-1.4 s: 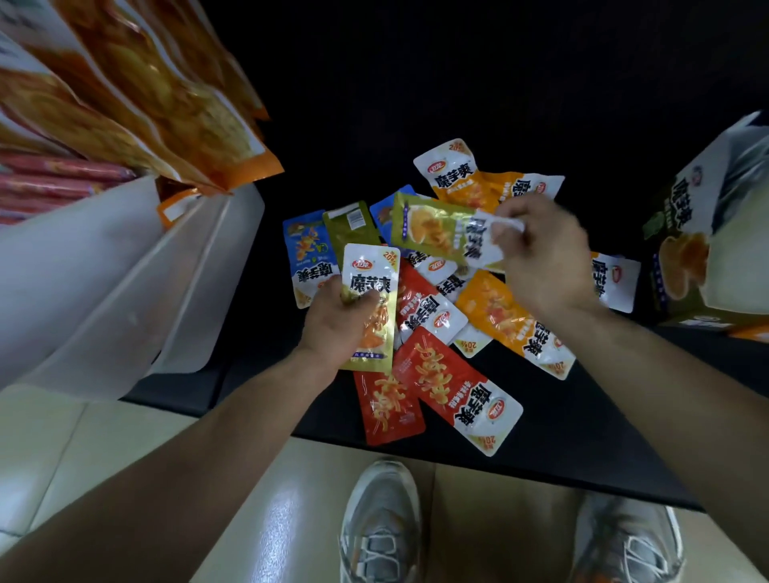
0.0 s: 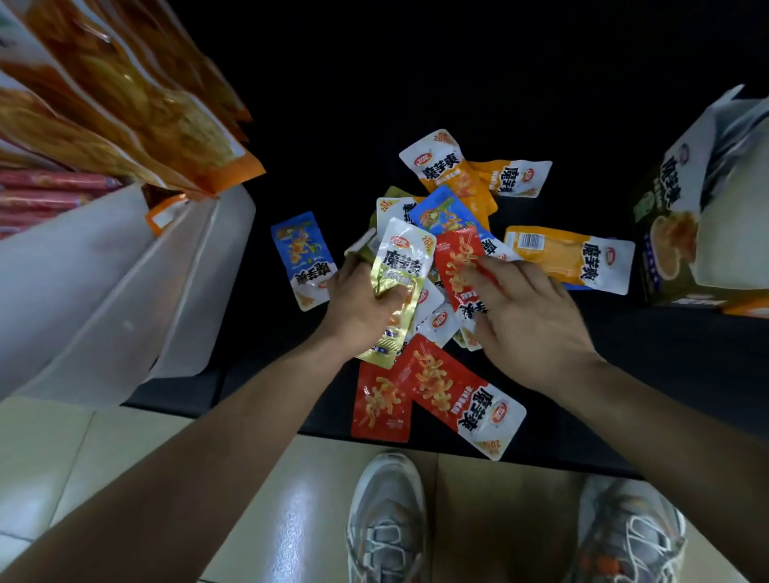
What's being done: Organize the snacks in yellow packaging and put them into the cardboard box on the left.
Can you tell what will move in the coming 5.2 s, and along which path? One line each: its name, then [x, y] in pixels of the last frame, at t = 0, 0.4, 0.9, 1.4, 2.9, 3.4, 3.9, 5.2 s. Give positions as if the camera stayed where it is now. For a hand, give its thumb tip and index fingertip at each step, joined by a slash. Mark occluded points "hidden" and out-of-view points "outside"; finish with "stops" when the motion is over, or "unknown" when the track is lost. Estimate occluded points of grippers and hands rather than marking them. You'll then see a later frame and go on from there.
bunch of yellow snack packets: [394, 292] [318, 270] [335, 289] [348, 292] [373, 313] [375, 313] [366, 301] [368, 319]
yellow snack packet: [364, 245] [364, 245] [408, 291] [432, 306] [378, 318] [380, 318] [373, 307] hidden
yellow snack packet: hidden hidden [415, 258] [415, 258] [452, 285] [459, 292] [471, 284] [373, 322]
red snack packet: [461, 270] [509, 246] [599, 302] stops
left hand: [409, 284]/[389, 272] [328, 260]/[322, 258] [344, 275]/[337, 270] [356, 278]/[348, 267] [378, 303]/[373, 287] [380, 302]/[374, 283] [375, 292]/[367, 274] [374, 299]/[367, 285]
right hand: [480, 318]/[473, 273] [472, 302]/[474, 268] [449, 284]/[454, 277] [472, 310]/[480, 304] [474, 325]/[492, 290] [464, 329]/[504, 282] [492, 284]/[491, 275] [468, 309]/[499, 262]

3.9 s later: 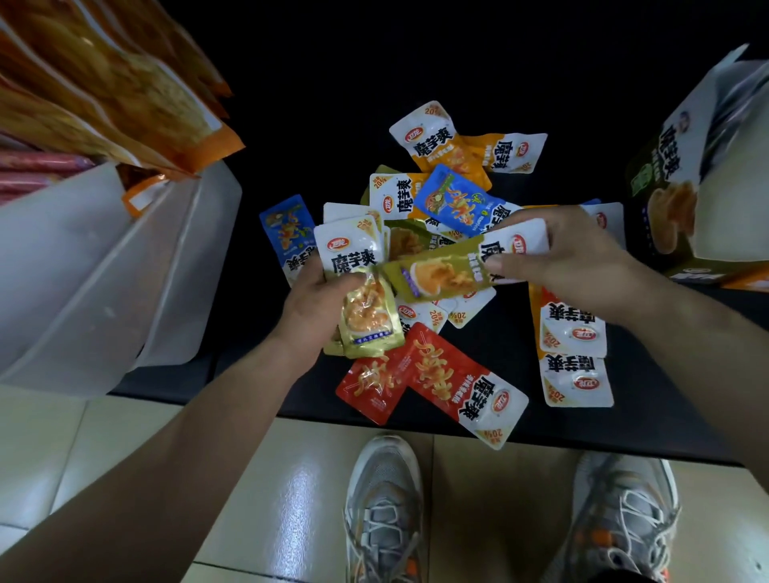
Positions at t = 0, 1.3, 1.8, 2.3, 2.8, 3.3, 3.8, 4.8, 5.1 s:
bunch of yellow snack packets: [357, 284] [359, 302] [350, 284] [425, 303] [430, 289] [435, 288] [441, 282] [474, 286] [549, 275]
yellow snack packet: [463, 263] [365, 305] [355, 286] hidden hidden hidden hidden hidden hidden
yellow snack packet: [408, 242] [408, 242] [464, 242] [479, 303] [455, 285] [473, 285] [482, 278] [478, 279] hidden
left hand: [365, 274]/[358, 256] [365, 282]/[357, 267] [353, 264]/[350, 255] [446, 280]/[445, 261] [440, 276]/[425, 248] [432, 284]/[419, 259] [436, 279]/[418, 253] [456, 285]/[451, 271] [565, 292]/[536, 251]
right hand: [484, 262]/[483, 253] [462, 290]/[493, 241] [492, 255]/[493, 240] [463, 244]/[477, 245] [446, 303]/[450, 277] [461, 302]/[462, 272] [467, 293]/[476, 256] [482, 297]/[474, 254] [563, 285]/[542, 234]

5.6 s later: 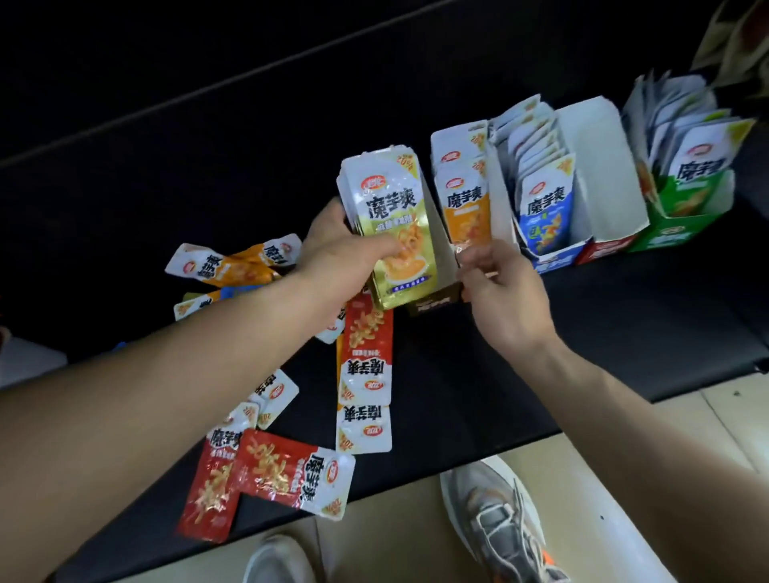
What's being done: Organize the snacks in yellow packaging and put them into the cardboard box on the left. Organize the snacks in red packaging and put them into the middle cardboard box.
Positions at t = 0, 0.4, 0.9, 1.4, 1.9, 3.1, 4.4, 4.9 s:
bunch of yellow snack packets: [392, 226] [382, 207] [392, 247] [410, 237] stops
bunch of red snack packets: hidden hidden hidden hidden hidden [176, 407] [176, 443] [226, 461]
red snack packet: [365, 345] [365, 345] [365, 345] [365, 345] [347, 344] [178, 406] hidden hidden
red snack packet: [292, 474] [292, 474] [292, 474] [292, 474] [292, 474] [276, 474] [170, 446] hidden
red snack packet: [217, 475] [217, 475] [217, 475] [217, 475] [217, 475] [217, 475] [217, 475] [273, 459]
olive-yellow cardboard snack box: [430, 258] [392, 252] [397, 252] [406, 234] [419, 237] stops
left hand: [409, 246]/[380, 211] [389, 219]/[358, 190] [388, 227]/[351, 188] [341, 319]/[340, 304] [286, 426]/[286, 414] [189, 401]/[188, 393] [186, 433]/[185, 428] [233, 445]/[233, 447]
right hand: [468, 266]/[460, 258] [467, 271]/[458, 261] [401, 286]/[422, 257] [428, 269]/[432, 242] [338, 387]/[368, 329] [272, 473]/[298, 413] [276, 423]/[282, 404] [262, 489]/[286, 420]

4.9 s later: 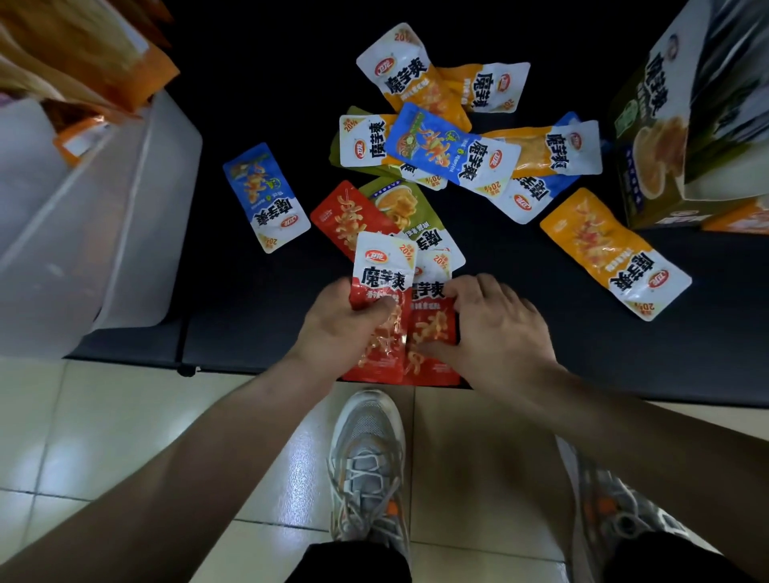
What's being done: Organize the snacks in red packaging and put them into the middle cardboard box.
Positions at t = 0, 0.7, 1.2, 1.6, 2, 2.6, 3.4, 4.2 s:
bunch of red snack packets: [380, 307] [297, 292] [324, 288] [353, 278] [472, 295] [512, 277] [533, 274] outside
red snack packet: [430, 322] [294, 289] hidden hidden hidden hidden hidden hidden
red snack packet: [354, 224] [354, 224] [403, 275] [451, 295] [495, 293] [582, 262] [629, 265] hidden
left hand: [392, 293]/[388, 295] [304, 285]/[306, 272] [331, 278]/[326, 263] [366, 268]/[361, 248] [489, 283]/[481, 266] [516, 284]/[496, 243] [505, 258]/[503, 242] outside
right hand: [412, 347]/[447, 288] [394, 294]/[375, 240] [423, 312]/[446, 247] [472, 293]/[457, 275] [492, 247]/[537, 234] [531, 283]/[543, 258] [577, 270]/[563, 250] outside

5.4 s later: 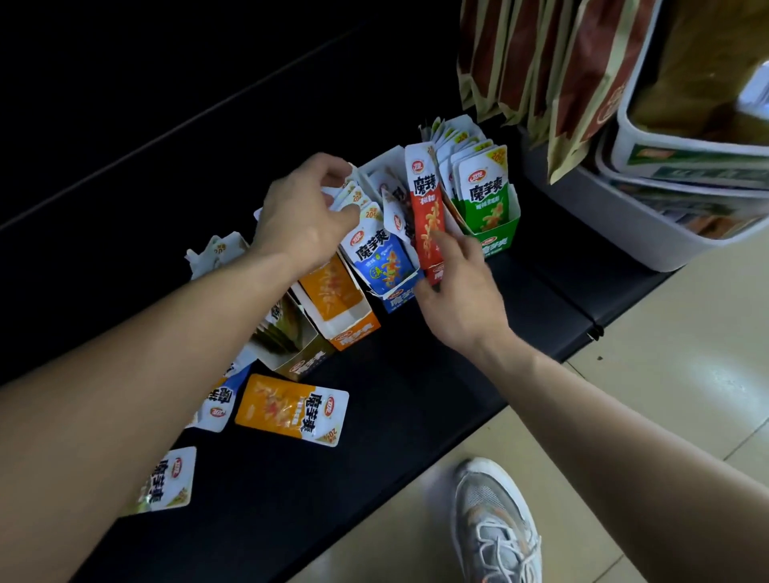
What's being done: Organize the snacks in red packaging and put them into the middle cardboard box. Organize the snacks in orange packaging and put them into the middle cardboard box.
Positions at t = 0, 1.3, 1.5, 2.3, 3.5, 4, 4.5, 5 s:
bunch of red snack packets: [424, 210] [407, 247] [407, 247] hidden hidden hidden hidden hidden
bunch of orange snack packets: hidden hidden hidden [128, 538] [135, 520] [115, 536] [78, 541] [79, 541]
orange snack packet: [292, 410] [278, 408] [274, 432] [125, 540] [131, 522] hidden hidden hidden
orange snack packet: [214, 365] [214, 365] [214, 365] [237, 433] [241, 517] [137, 523] [99, 529] hidden
orange snack packet: [142, 357] [142, 357] [142, 357] [142, 357] [142, 357] [142, 357] [138, 389] [128, 511]
left hand: [354, 204]/[344, 165] [201, 495]/[198, 468] [194, 524]/[187, 496] [134, 518]/[131, 509] [138, 505]/[133, 491] [115, 510]/[114, 496] [72, 514]/[69, 512] [63, 493]/[73, 485]
right hand: [419, 275]/[430, 228] [296, 443]/[307, 380] [299, 464]/[299, 410] [225, 486]/[221, 432] [253, 505]/[228, 487] [114, 462]/[129, 411] [152, 383]/[154, 370] [88, 500]/[86, 476]

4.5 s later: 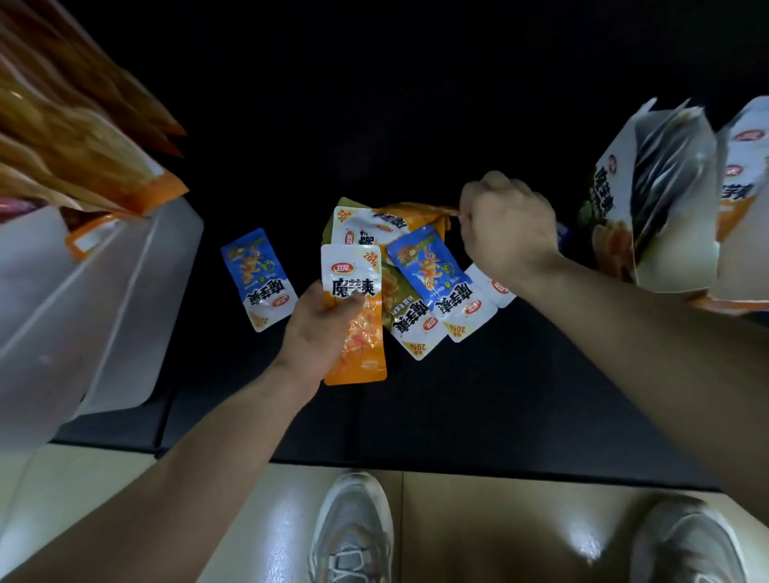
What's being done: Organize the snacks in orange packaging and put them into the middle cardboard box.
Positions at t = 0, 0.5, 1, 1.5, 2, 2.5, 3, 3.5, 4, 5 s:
bunch of orange snack packets: [353, 314] [388, 320] [324, 306] [345, 310] [351, 301] [337, 299] [415, 320] [459, 337] [459, 328] [460, 330]
orange snack packet: [435, 214] [441, 326] [330, 301] [349, 309] hidden hidden hidden hidden hidden hidden
orange snack packet: [364, 227] [364, 227] [395, 248] [425, 284] [345, 292] [332, 292] [414, 308] hidden hidden hidden
orange snack packet: [394, 220] [394, 220] [394, 220] [394, 220] [394, 220] [465, 214] [492, 289] [470, 344] [491, 337] [516, 339]
blue snack packet: [440, 281] [440, 281] [450, 325] [491, 386] stops
left hand: [358, 288]/[358, 285] [397, 270]/[404, 268] [321, 278]/[317, 275] [341, 283]/[337, 275] [364, 275]/[354, 265] [350, 276]/[330, 265] [426, 282]/[419, 276] [456, 295]/[433, 281] [454, 331]/[443, 288] [440, 325]/[427, 297]
right hand: [470, 217]/[473, 206] [431, 293]/[441, 271] [429, 305]/[416, 262] [437, 288]/[450, 267] [403, 235]/[415, 217] [476, 199]/[487, 167] [509, 257]/[533, 225] [456, 329]/[468, 330] [472, 324]/[469, 297] [505, 318]/[503, 297]

